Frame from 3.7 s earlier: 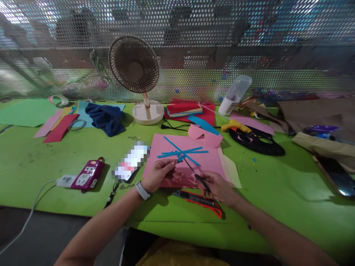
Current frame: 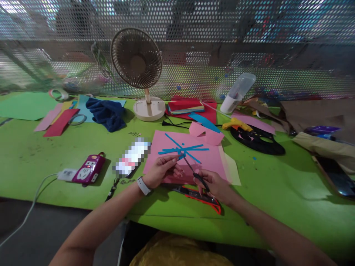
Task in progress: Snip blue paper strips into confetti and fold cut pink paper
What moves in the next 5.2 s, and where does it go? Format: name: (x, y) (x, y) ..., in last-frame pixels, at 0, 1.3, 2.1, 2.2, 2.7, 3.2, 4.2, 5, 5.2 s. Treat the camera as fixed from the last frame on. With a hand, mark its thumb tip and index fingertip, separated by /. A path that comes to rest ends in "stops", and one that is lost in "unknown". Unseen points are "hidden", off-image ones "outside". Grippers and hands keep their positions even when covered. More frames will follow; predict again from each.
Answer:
black-handled scissors: (195, 174) (194, 175) (194, 175) (194, 175) (196, 174) (200, 166) (199, 170) (197, 170) (199, 168)
blue paper strip: (180, 157) (179, 157) (180, 156) (180, 156) (177, 157) (174, 158) hidden (172, 155) (173, 155)
left hand: (178, 160)/(182, 158) (179, 159)/(183, 156) (180, 160)/(183, 157) (180, 160)/(183, 157) (175, 155)/(179, 149) (166, 148)/(167, 142) (174, 157)/(172, 155) stops
right hand: (192, 179)/(196, 183) (193, 179)/(196, 184) (192, 179)/(196, 183) (192, 179)/(196, 183) (193, 180)/(197, 182) (198, 174)/(201, 177) (196, 177)/(199, 178) (194, 178)/(198, 179) (196, 176)/(200, 177)

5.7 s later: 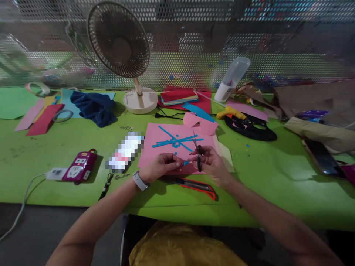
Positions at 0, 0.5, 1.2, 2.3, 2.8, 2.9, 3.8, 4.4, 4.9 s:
black-handled scissors: (198, 152) (195, 154) (194, 155) (189, 164) stops
blue paper strip: (185, 163) (188, 163) (185, 164) (174, 150) (172, 153) (172, 153) (175, 154) (175, 154) (173, 151)
left hand: (182, 164)/(181, 165) (184, 164)/(184, 164) (183, 165)/(183, 169) (174, 153)/(176, 155) (172, 152)/(172, 154) (172, 153)/(172, 155) (174, 153)/(173, 156) (174, 154)/(172, 155) (169, 150)/(170, 152)
right hand: (193, 163)/(198, 151) (192, 163)/(196, 152) (192, 163)/(198, 152) (186, 174)/(192, 172) (186, 175)/(192, 175) (186, 176)/(190, 175) (185, 174)/(191, 174) (185, 173)/(191, 175) (186, 170)/(191, 173)

